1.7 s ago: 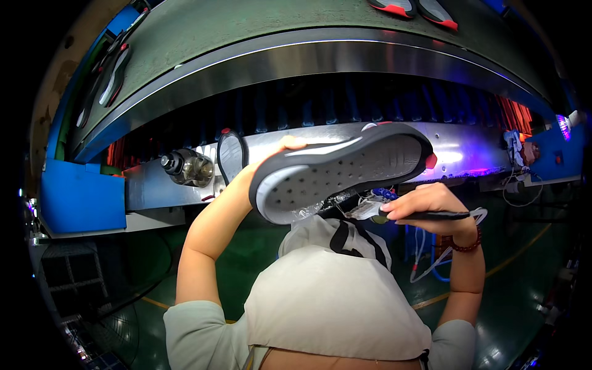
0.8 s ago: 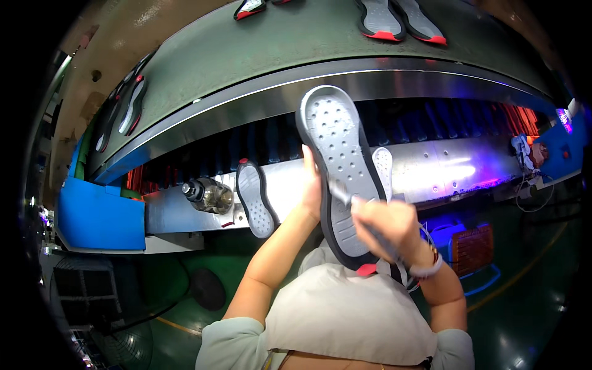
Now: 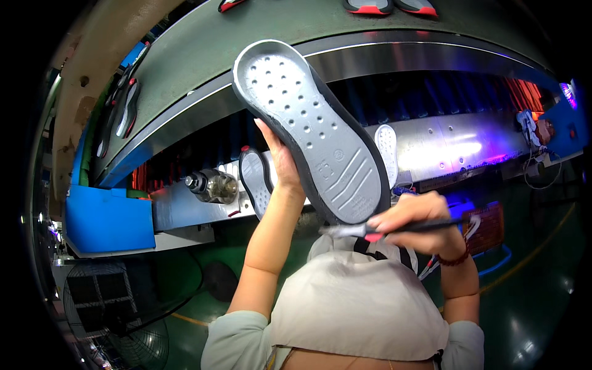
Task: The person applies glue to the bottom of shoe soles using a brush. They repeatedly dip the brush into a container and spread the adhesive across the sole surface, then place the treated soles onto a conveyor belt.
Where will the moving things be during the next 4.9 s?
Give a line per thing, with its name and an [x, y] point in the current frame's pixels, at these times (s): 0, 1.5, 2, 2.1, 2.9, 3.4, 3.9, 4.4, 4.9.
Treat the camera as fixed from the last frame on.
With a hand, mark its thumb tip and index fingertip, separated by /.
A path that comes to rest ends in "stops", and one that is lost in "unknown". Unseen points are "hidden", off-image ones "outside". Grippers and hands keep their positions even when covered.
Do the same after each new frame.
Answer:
gray sole with black rim and red tip: [312, 137] [346, 95] [357, 91] [362, 91] [381, 170] [366, 178] [357, 176] [357, 170] [370, 161]
black-handled glue brush with tube: [393, 228] [391, 188] [389, 194] [382, 188] [420, 199] [434, 220] [435, 213] [448, 185] [426, 153]
left hand: [257, 121]/[298, 96] [293, 139]/[326, 119] [290, 132]/[318, 112] [295, 129]/[323, 112] [337, 153]/[355, 158] [320, 159]/[334, 166] [300, 171]/[313, 170] [301, 171]/[317, 171] [327, 160]/[352, 162]
right hand: [386, 232]/[381, 223] [378, 201]/[374, 188] [378, 210]/[372, 198] [377, 204]/[371, 193] [410, 213]/[403, 207] [425, 218]/[417, 214] [431, 211]/[423, 206] [438, 191]/[433, 182] [419, 153]/[417, 144]

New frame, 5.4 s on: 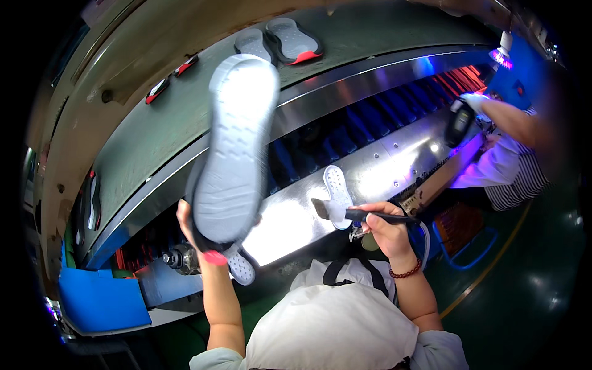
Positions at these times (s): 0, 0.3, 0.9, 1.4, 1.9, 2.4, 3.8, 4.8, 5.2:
gray sole with black rim and red tip: [231, 153] [160, 114] stops
gray sole with black rim and red tip: [253, 43] [253, 43] [301, 44] [328, 29] [257, 105] [253, 128] [259, 127] [303, 210] [308, 207]
black-handled glue brush with tube: [364, 216] [362, 217] [396, 216] [404, 209] [389, 185] [385, 201] [385, 201] [322, 161] [308, 174]
left hand: [185, 198]/[221, 172] [176, 119]/[199, 112] [273, 71]/[280, 69] [294, 55]/[299, 55] [267, 175]/[266, 156] [273, 193]/[266, 171] [260, 175]/[263, 152] [257, 200]/[297, 180] [269, 194]/[303, 177]
right hand: [365, 221]/[359, 211] [363, 217]/[357, 210] [394, 215]/[388, 211] [401, 212]/[398, 204] [388, 186]/[387, 180] [385, 200]/[385, 193] [386, 202]/[384, 195] [316, 162]/[311, 155] [301, 178]/[297, 169]

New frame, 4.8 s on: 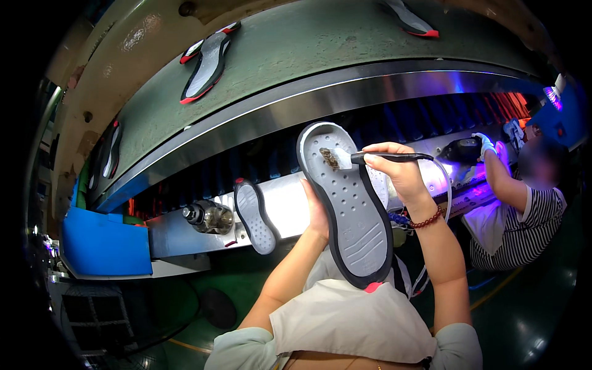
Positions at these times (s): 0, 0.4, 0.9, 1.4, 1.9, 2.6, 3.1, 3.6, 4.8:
gray sole with black rim and red tip: [348, 203] [351, 202] [344, 201] [328, 192] [307, 165] [325, 128] [328, 130] [339, 134] [366, 206]
black-handled glue brush with tube: [375, 158] [358, 168] [383, 174] [380, 218] [391, 218] [394, 216] [369, 237] [379, 224] [409, 231]
left hand: [297, 180]/[340, 169] [310, 176]/[347, 168] [294, 178]/[335, 162] [274, 172]/[333, 146] [242, 162]/[292, 118] [253, 173]/[319, 139] [286, 178]/[322, 156] [288, 172]/[319, 151] [334, 183]/[352, 194]
right hand: [369, 158]/[365, 149] [350, 169]/[348, 159] [373, 181]/[369, 169] [367, 226]/[361, 218] [383, 227]/[378, 217] [398, 221]/[393, 208] [367, 242]/[363, 230] [377, 233]/[371, 223] [398, 243]/[389, 237]

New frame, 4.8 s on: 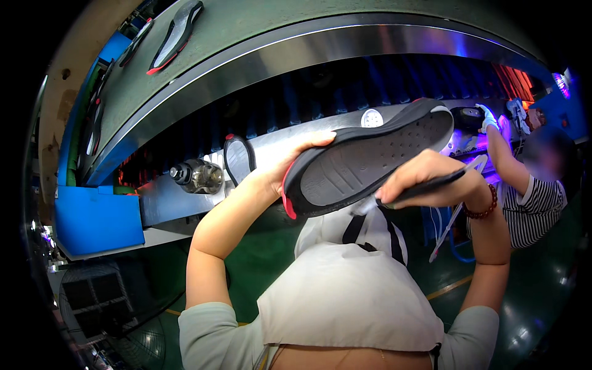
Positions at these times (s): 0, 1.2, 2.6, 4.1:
gray sole with black rim and red tip: [365, 159] [355, 149] [323, 95] [366, 82]
black-handled glue brush with tube: [412, 191] [396, 128] [391, 166] [402, 191]
left hand: [330, 131]/[350, 146] [323, 117]/[360, 124] [260, 93]/[322, 63] [301, 119]/[335, 108]
right hand: [399, 202]/[389, 195] [391, 128]/[389, 120] [382, 174]/[377, 162] [394, 204]/[386, 191]

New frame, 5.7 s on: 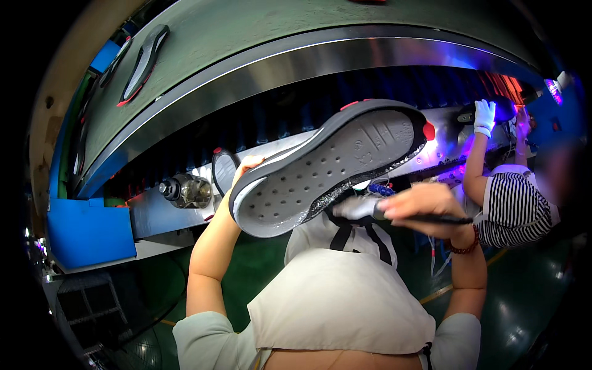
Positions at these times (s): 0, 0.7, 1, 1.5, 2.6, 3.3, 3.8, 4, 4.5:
gray sole with black rim and red tip: [328, 168] [316, 172] [314, 172] [333, 169] [225, 15] stops
gray sole with black rim and red tip: outside outside outside outside outside [334, 32] [330, 38] [329, 38] [310, 98]
black-handled glue brush with tube: [402, 214] [407, 203] [419, 194] [400, 149] [409, 186] [404, 177] [393, 180] [393, 188] [387, 188]
left hand: [260, 153]/[288, 157] [254, 152]/[281, 156] [252, 149]/[279, 153] [292, 166]/[314, 168] outside [324, 66]/[309, 62] [299, 99]/[307, 79] [304, 98]/[309, 76] [291, 172]/[293, 144]
right hand: [400, 216]/[395, 207] [402, 208]/[394, 201] [411, 194]/[407, 186] [394, 151]/[391, 143] [422, 191]/[419, 184] [419, 181]/[415, 175] [397, 178]/[393, 173] [397, 184]/[393, 179] [394, 190]/[394, 186]

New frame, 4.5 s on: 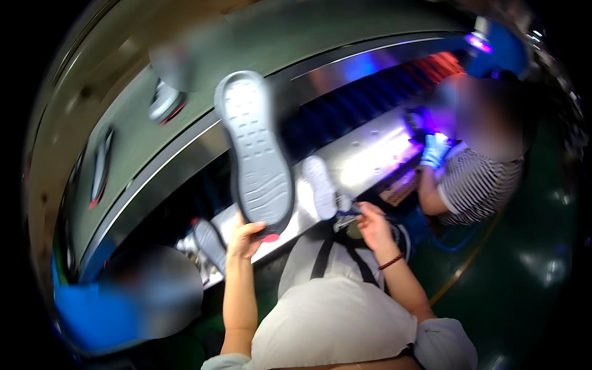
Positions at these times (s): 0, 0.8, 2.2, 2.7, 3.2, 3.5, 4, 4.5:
gray sole with black rim and red tip: [256, 155] [245, 206] [235, 273] [237, 277] [242, 277] [246, 275] [250, 276] [257, 276]
black-handled glue brush with tube: [356, 208] [352, 211] [347, 198] stops
left hand: [261, 225]/[256, 199] [257, 271]/[253, 241] [201, 250]/[223, 238] [202, 247]/[220, 242] [207, 248]/[223, 245] [210, 247]/[228, 243] [215, 247]/[230, 245] [220, 251]/[238, 245]
right hand: [363, 208]/[362, 204] [360, 211]/[358, 207] [354, 197]/[351, 196] [351, 197]/[349, 198] stops

